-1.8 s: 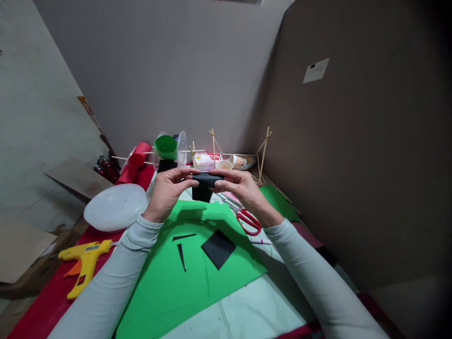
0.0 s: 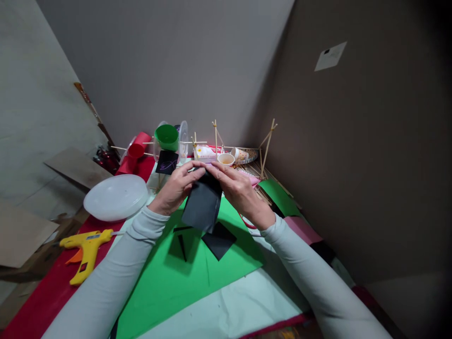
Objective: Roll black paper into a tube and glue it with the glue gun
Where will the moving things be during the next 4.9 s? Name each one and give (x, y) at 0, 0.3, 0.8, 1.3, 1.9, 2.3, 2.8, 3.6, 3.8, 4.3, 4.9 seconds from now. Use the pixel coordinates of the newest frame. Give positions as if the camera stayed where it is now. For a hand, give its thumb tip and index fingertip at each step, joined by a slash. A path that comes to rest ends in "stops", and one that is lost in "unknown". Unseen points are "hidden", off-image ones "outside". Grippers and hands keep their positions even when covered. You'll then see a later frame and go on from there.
black paper sheet rolled into a tube: (203, 199) (200, 189) (203, 189) (205, 183) (207, 178) (205, 175) (206, 172) (207, 180) (207, 181) (200, 179) (200, 181)
left hand: (208, 170)/(207, 168) (207, 174)/(201, 167) (202, 170)/(201, 166) (206, 176)/(202, 168) (207, 171)/(205, 168) (206, 174)/(202, 166) (205, 169)/(202, 165) (224, 190)/(211, 191) (222, 189)/(211, 198) (215, 178)/(208, 186) (209, 182)/(205, 188)
right hand: (223, 178)/(203, 167) (218, 179)/(204, 164) (215, 176)/(203, 170) (212, 176)/(204, 169) (213, 177)/(207, 168) (212, 174)/(205, 167) (210, 176)/(206, 168) (205, 185)/(204, 160) (203, 189)/(195, 166) (222, 174)/(212, 170) (227, 187)/(206, 189)

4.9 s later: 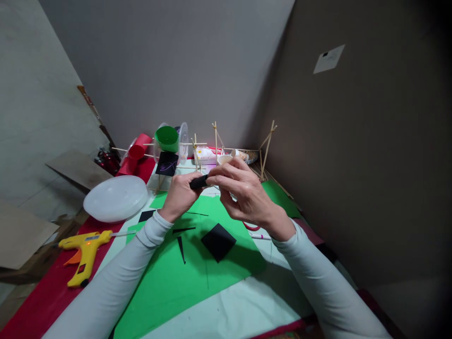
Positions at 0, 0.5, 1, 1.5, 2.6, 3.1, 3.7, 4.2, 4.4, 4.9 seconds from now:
black paper sheet rolled into a tube: (199, 182) (198, 179) (196, 180) (196, 177) (208, 194) (209, 188) (215, 189) (214, 194) (213, 189) (209, 180)
left hand: (208, 183)/(204, 189) (200, 179)/(199, 187) (195, 178)/(200, 180) (195, 175)/(197, 180) (204, 192)/(203, 200) (200, 185)/(203, 190) (201, 188)/(205, 192) (208, 195)/(207, 202) (203, 191)/(206, 196) (220, 192)/(211, 197)
right hand: (226, 188)/(205, 190) (221, 186)/(201, 184) (228, 187)/(202, 185) (220, 185)/(200, 176) (219, 189)/(211, 193) (220, 187)/(217, 193) (226, 194)/(213, 191) (225, 185)/(213, 193) (221, 186)/(221, 194) (215, 190)/(205, 152)

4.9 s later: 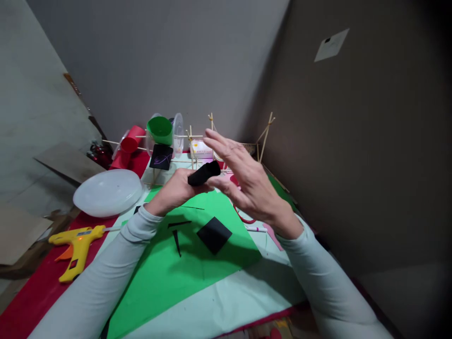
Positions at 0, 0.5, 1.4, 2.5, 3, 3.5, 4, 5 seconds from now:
black paper sheet rolled into a tube: (204, 173) (206, 177) (219, 180) (228, 177) (229, 181) (228, 181) (229, 182) (230, 184)
left hand: (215, 185)/(207, 190) (218, 187)/(208, 189) (211, 184)/(209, 173) (222, 177)/(216, 186) (225, 177)/(219, 180) (225, 175)/(222, 177) (225, 175)/(223, 178) (224, 177)/(222, 184)
right hand: (209, 182)/(199, 142) (227, 157)/(215, 131) (236, 180)/(223, 175) (245, 180)/(232, 170) (249, 181)/(233, 169) (247, 181)/(230, 172) (248, 181)/(234, 178) (245, 179)/(237, 178)

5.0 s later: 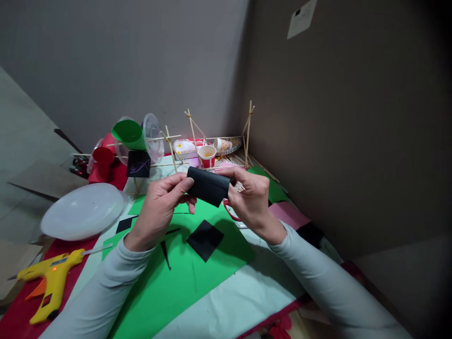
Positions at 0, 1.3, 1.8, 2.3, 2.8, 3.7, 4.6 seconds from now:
black paper sheet rolled into a tube: (208, 186) (200, 187) (200, 191) (186, 178) (190, 176) (197, 174) (200, 174)
left hand: (199, 180)/(199, 188) (198, 174)/(197, 178) (194, 175)/(194, 184) (181, 167)/(178, 176) (178, 168)/(176, 177) (184, 174)/(183, 176) (195, 178)/(183, 179)
right hand: (225, 178)/(215, 179) (218, 178)/(202, 181) (219, 182)/(211, 187) (214, 174)/(214, 168) (203, 185)/(206, 185) (208, 176)/(214, 193) (218, 182)/(209, 185)

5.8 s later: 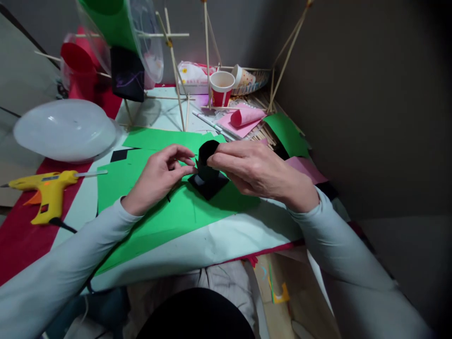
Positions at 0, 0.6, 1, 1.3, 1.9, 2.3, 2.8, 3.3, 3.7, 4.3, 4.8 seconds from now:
black paper sheet rolled into a tube: (208, 162) (202, 172) (204, 175) (208, 176) (209, 177) (211, 177) (210, 176) (207, 179) (205, 179) (206, 175) (205, 176)
left hand: (198, 169)/(197, 158) (201, 181)/(205, 183) (201, 183)/(205, 186) (200, 187)/(204, 185) (199, 186)/(205, 185) (205, 189)/(203, 186) (203, 186)/(205, 182) (192, 179)/(203, 182) (188, 169)/(190, 150) (204, 188)/(209, 162) (206, 189)/(213, 168)
right hand: (227, 161)/(214, 171) (220, 177)/(210, 184) (216, 180)/(207, 178) (222, 189)/(204, 145) (210, 202)/(195, 164) (220, 191)/(218, 183) (216, 189)/(216, 193) (214, 190)/(216, 193) (211, 189)/(215, 192) (211, 189)/(211, 190) (214, 190)/(210, 187)

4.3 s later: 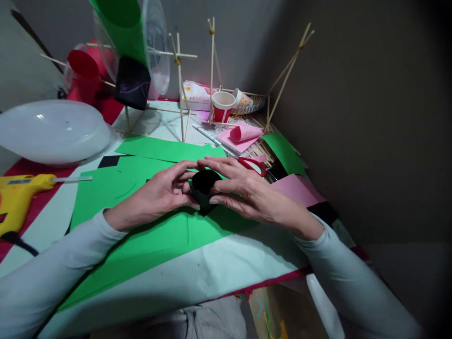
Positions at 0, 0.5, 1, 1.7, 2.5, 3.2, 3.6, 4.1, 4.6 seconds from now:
black paper sheet rolled into a tube: (205, 187) (203, 188) (205, 189) (206, 191) (205, 184) (197, 179) (199, 145) (170, 148) (166, 148)
left hand: (201, 202)/(208, 174) (204, 204)/(212, 181) (207, 204)/(210, 183) (208, 209)/(207, 184) (201, 206)/(207, 181) (190, 195)/(193, 168) (147, 157)/(163, 169) (167, 168)/(156, 187) (164, 170)/(160, 190)
right hand: (211, 204)/(209, 205) (213, 205)/(208, 201) (211, 216)/(201, 196) (232, 205)/(216, 177) (218, 207)/(212, 176) (205, 175)/(209, 179) (232, 133)/(230, 138) (195, 138)/(189, 138) (198, 143)/(202, 149)

